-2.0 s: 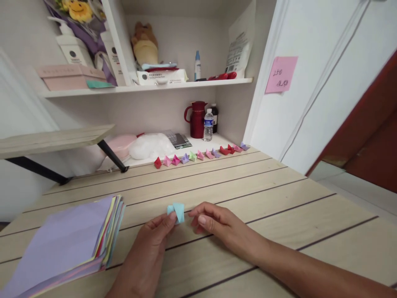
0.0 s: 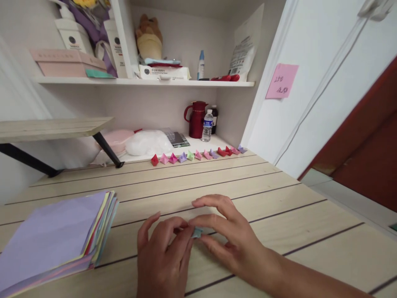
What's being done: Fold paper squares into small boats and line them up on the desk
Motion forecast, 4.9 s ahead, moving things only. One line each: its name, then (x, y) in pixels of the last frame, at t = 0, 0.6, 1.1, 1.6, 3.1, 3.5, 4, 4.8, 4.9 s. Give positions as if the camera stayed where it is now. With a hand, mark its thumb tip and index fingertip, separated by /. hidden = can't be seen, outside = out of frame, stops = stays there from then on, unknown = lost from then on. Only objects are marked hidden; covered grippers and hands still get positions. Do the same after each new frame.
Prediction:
light blue origami paper boat: (197, 233) (197, 221) (203, 211) (196, 220) (194, 228) (197, 231) (196, 239) (194, 233) (196, 235)
left hand: (184, 234)/(194, 229) (190, 225)/(179, 209) (189, 221)/(192, 221) (189, 219)/(192, 243) (188, 229)/(191, 219) (192, 231)/(195, 233) (190, 227)/(192, 234) (193, 233)/(191, 217) (194, 235)/(193, 230)
right hand: (202, 233)/(191, 227) (202, 219)/(205, 224) (206, 208)/(209, 214) (200, 216)/(203, 220) (199, 226)/(200, 229) (201, 228)/(201, 234) (196, 230)/(199, 237) (197, 228)/(199, 231) (198, 229)/(199, 233)

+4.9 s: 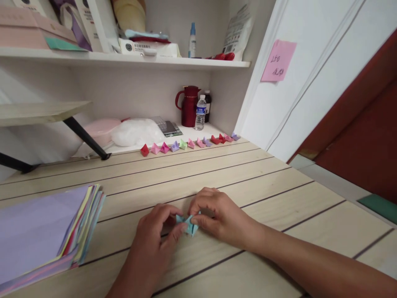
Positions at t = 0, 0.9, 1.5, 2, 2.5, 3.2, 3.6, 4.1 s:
light blue origami paper boat: (188, 224) (191, 238) (192, 236) (193, 229) (193, 236) (189, 225) (189, 225) (192, 234)
left hand: (186, 225)/(185, 219) (187, 232)/(192, 237) (185, 233)/(190, 238) (184, 233)/(190, 237) (182, 232)/(188, 236) (182, 223)/(187, 227) (182, 222)/(187, 225) (183, 227)/(193, 234)
right hand: (191, 219)/(191, 222) (194, 240)/(189, 225) (202, 241)/(199, 243) (203, 248)/(195, 245) (202, 236)/(193, 220) (189, 226)/(196, 227) (192, 231)/(187, 209) (194, 244)/(192, 237)

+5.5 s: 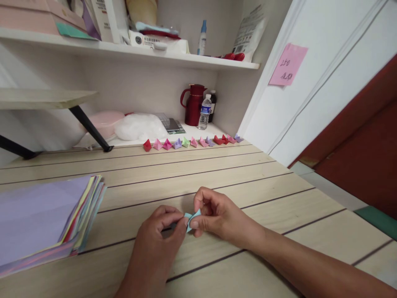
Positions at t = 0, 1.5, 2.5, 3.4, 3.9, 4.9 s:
light blue origami paper boat: (192, 220) (188, 222) (194, 238) (192, 239) (190, 238) (187, 233)
left hand: (188, 218)/(191, 224) (186, 227)/(185, 232) (183, 236)/(184, 241) (183, 226)/(179, 226) (167, 272)/(188, 242) (175, 282)/(195, 242)
right hand: (188, 228)/(197, 213) (191, 228)/(198, 216) (192, 226)/(196, 232) (194, 234)/(195, 227) (196, 234)/(194, 231) outside/(190, 244)

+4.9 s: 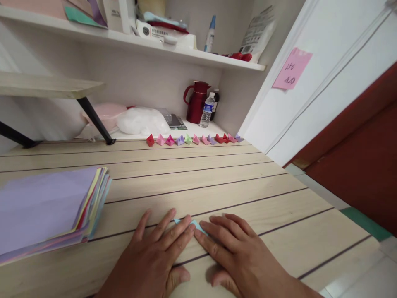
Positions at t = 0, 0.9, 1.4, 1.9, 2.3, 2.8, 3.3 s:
light blue origami paper boat: (191, 224) (204, 289) outside (219, 297) outside outside (231, 293)
left hand: (179, 268)/(199, 232) outside/(199, 291) unknown
right hand: (206, 287)/(195, 234) outside outside unknown

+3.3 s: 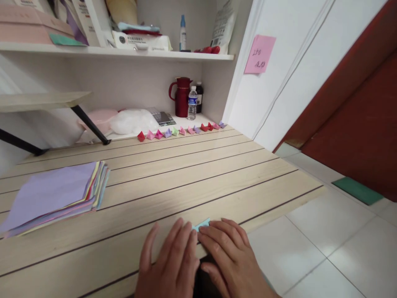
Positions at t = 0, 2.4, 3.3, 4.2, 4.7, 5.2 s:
light blue origami paper boat: (198, 228) (189, 214) (170, 168) (172, 169) (173, 167) (175, 168)
right hand: (205, 260)/(196, 236) (200, 217)/(201, 218) (185, 166)/(181, 167) stops

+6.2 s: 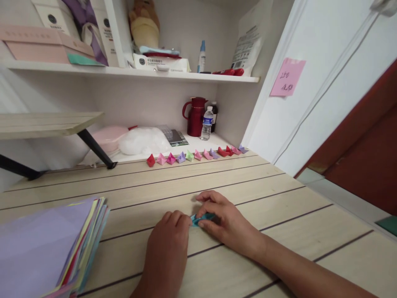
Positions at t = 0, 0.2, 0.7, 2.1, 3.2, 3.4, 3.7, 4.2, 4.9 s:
light blue origami paper boat: (197, 219) (195, 220) (198, 223) (203, 219) (201, 217) (201, 216) (198, 208) stops
left hand: (182, 228)/(190, 230) (183, 226)/(190, 231) (186, 228)/(193, 232) (188, 227)/(194, 230) (182, 227)/(187, 213) (183, 224)/(186, 212) (183, 222)/(187, 212) (182, 222)/(186, 214) (176, 218)/(179, 209)
right hand: (203, 222)/(198, 220) (202, 220)/(198, 225) (201, 217)/(201, 226) (217, 219)/(214, 215) (219, 215)/(213, 205) (217, 214)/(211, 205) (215, 211)/(210, 206) (216, 212)/(212, 213) (207, 225)/(208, 222)

